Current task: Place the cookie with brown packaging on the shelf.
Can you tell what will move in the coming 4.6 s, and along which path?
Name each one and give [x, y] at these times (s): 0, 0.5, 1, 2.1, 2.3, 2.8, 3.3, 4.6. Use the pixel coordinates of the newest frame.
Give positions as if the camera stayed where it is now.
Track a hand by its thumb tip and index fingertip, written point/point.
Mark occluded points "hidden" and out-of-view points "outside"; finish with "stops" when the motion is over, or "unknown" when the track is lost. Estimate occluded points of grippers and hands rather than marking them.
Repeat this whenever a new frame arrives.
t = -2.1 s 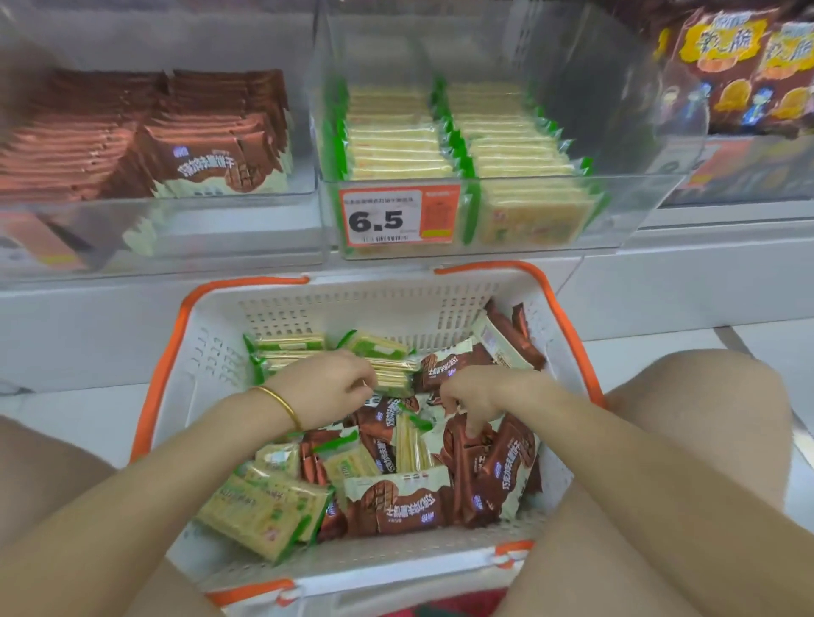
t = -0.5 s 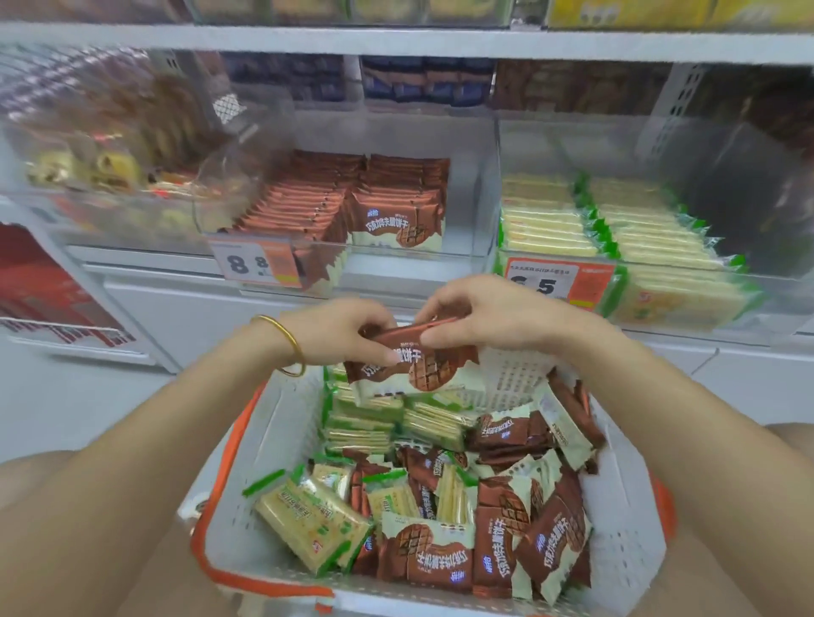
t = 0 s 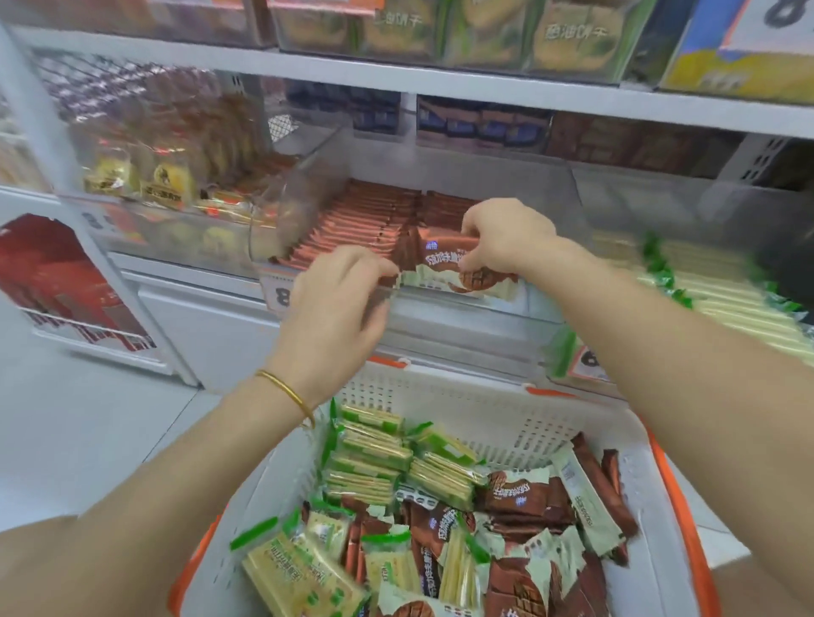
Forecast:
brown chocolate waffle cookie packet: [458, 263] [443, 271] [444, 275] [449, 282] [449, 282] hidden hidden hidden
brown chocolate waffle cookie packet: [515, 589] [515, 589] [515, 589] [460, 467] [454, 384] [456, 273] [448, 279] [448, 289]
brown chocolate waffle cookie packet: [581, 588] [581, 588] [581, 588] [581, 588] [581, 588] [581, 588] [581, 588] [467, 409]
left hand: [379, 308]/[389, 276] [370, 334]/[398, 301] [400, 407]/[433, 394] [433, 485]/[426, 466] [436, 392]/[429, 347] [378, 327]/[389, 283] [384, 315]/[396, 285] [437, 377]/[447, 369]
right hand: [459, 261]/[464, 245] [445, 274]/[465, 229] [448, 246]/[473, 220] [489, 459]/[482, 433] [442, 388]/[448, 371] [458, 265]/[454, 249] [440, 257]/[456, 222] [458, 410]/[459, 397]

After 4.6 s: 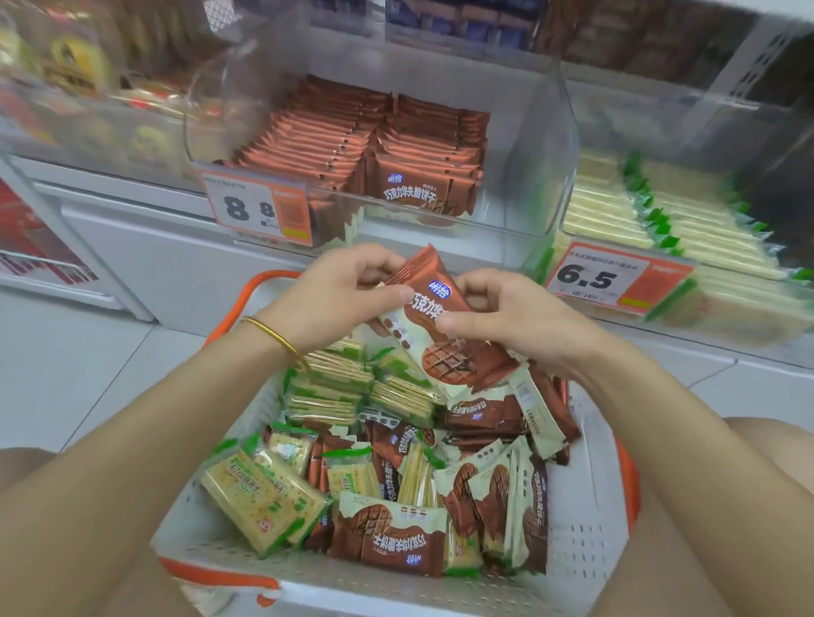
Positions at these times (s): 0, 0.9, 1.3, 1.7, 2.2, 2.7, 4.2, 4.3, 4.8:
brown chocolate waffle cookie packet: [441, 326] [414, 197] [413, 197] [418, 201] [418, 201] [418, 201] hidden hidden hidden
brown chocolate waffle cookie packet: [495, 494] [495, 494] [495, 494] [495, 494] [491, 504] [435, 359] [415, 206] stops
left hand: [410, 294]/[421, 283] [335, 240]/[353, 205] [340, 241]/[357, 203] [403, 351]/[400, 354] [401, 377]/[408, 375] [416, 402]/[412, 386] [406, 338]/[417, 329] [413, 358]/[425, 348] [406, 368]/[417, 354]
right hand: [433, 324]/[434, 314] [414, 191]/[431, 145] [411, 190]/[433, 146] [472, 409]/[464, 410] [484, 489]/[470, 465] [468, 339]/[480, 332] [472, 414]/[460, 406] [499, 463]/[479, 457] [515, 457]/[501, 467]

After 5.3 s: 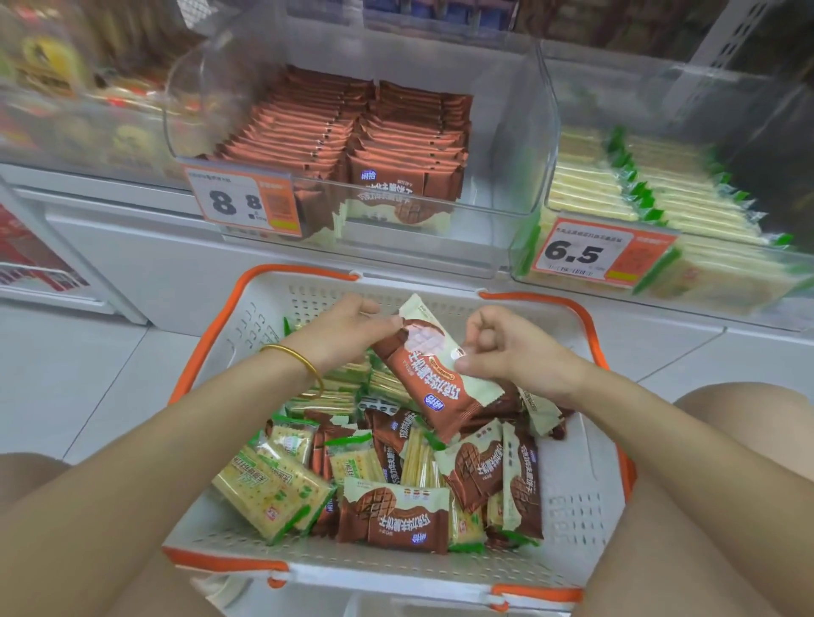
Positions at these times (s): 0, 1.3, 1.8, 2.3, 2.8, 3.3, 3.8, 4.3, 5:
brown chocolate waffle cookie packet: [435, 366] [394, 176] [401, 199] [400, 206] [400, 206] [400, 206] [400, 206] hidden hidden
brown chocolate waffle cookie packet: [473, 466] [473, 466] [473, 466] [470, 465] [445, 399] [394, 354] [402, 101] [395, 207] [398, 216]
left hand: [398, 316]/[391, 317] [322, 145]/[340, 125] [343, 252]/[370, 224] [402, 354]/[418, 343] [396, 344]/[386, 301] [408, 343]/[415, 329] [331, 192]/[313, 128] [327, 217]/[331, 182] [413, 370]/[424, 359]
right hand: [452, 367]/[467, 344] [402, 190]/[418, 148] [406, 195]/[429, 141] [490, 456]/[472, 434] [444, 404]/[447, 395] [452, 323]/[467, 272] [421, 112]/[429, 97] [409, 190]/[418, 166] [488, 459]/[474, 430]

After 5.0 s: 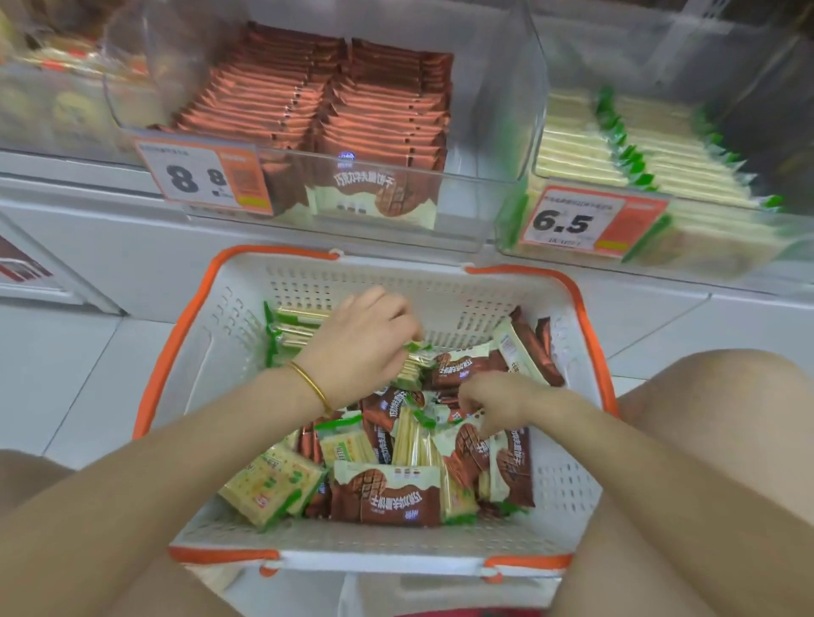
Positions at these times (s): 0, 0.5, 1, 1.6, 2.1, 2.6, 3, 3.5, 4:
brown chocolate waffle cookie packet: [463, 448] [439, 381] [381, 329] [371, 64] [376, 199] stops
brown chocolate waffle cookie packet: [511, 466] [511, 466] [511, 466] [511, 466] [511, 466] [511, 466] [510, 458] [428, 362] [379, 45]
left hand: [399, 351]/[411, 339] [389, 350]/[384, 328] [373, 327]/[371, 313] [293, 178]/[277, 115] [317, 223]/[321, 175] [404, 329]/[414, 308] [396, 338]/[405, 321] [414, 352]/[417, 343] [338, 192]/[344, 185]
right hand: [479, 434]/[464, 407] [439, 390]/[445, 368] [454, 299]/[472, 267] [387, 55]/[388, 44] [386, 163]/[394, 141] [489, 429]/[466, 397] [503, 434]/[491, 423] [430, 313]/[435, 304] [401, 88]/[404, 77]

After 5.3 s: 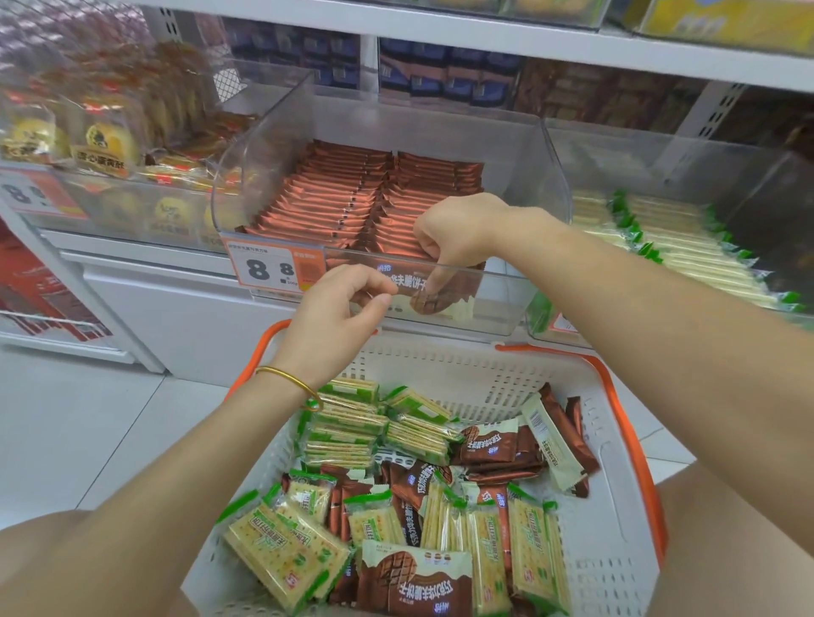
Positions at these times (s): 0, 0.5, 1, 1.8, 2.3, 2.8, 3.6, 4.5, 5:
brown chocolate waffle cookie packet: [558, 438] [556, 402] [532, 452] [421, 182] [425, 285] [427, 289] [419, 294] stops
left hand: [382, 294]/[396, 288] [436, 365]/[447, 364] [463, 423]/[466, 397] [396, 174]/[389, 141] [390, 236]/[391, 241] [404, 233]/[383, 257] [417, 285]/[412, 274] [403, 389]/[409, 386] [401, 391]/[408, 389]
right hand: [416, 290]/[437, 254] [532, 434]/[527, 421] [534, 427]/[520, 427] [469, 176]/[459, 167] [459, 260]/[457, 252] [466, 265]/[462, 271] [538, 261]/[516, 255] [527, 453]/[513, 445] [523, 463]/[526, 443]

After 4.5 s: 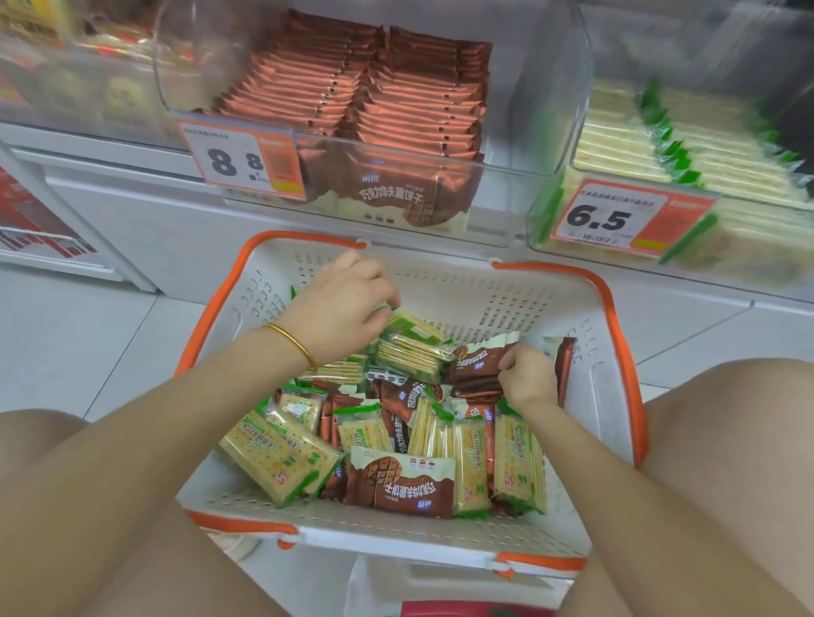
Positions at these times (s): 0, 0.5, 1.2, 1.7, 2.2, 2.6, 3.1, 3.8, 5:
brown chocolate waffle cookie packet: [482, 357] [483, 359] [433, 358] [372, 61] outside outside [332, 4] stops
brown chocolate waffle cookie packet: hidden hidden [490, 360] [490, 360] [490, 360] [490, 360] [490, 360] [482, 359] [383, 168]
left hand: [389, 301]/[396, 300] [387, 304]/[396, 303] [437, 319]/[445, 312] [283, 38]/[285, 46] [263, 98]/[264, 118] [277, 103]/[280, 121] [305, 127]/[317, 113] [407, 336]/[419, 326] [324, 85]/[313, 73]
right hand: [517, 372]/[504, 365] [513, 382]/[518, 364] [489, 310]/[478, 280] [353, 88]/[369, 76] [325, 15]/outside outside outside [492, 372]/[500, 340] [382, 209]/[390, 176]

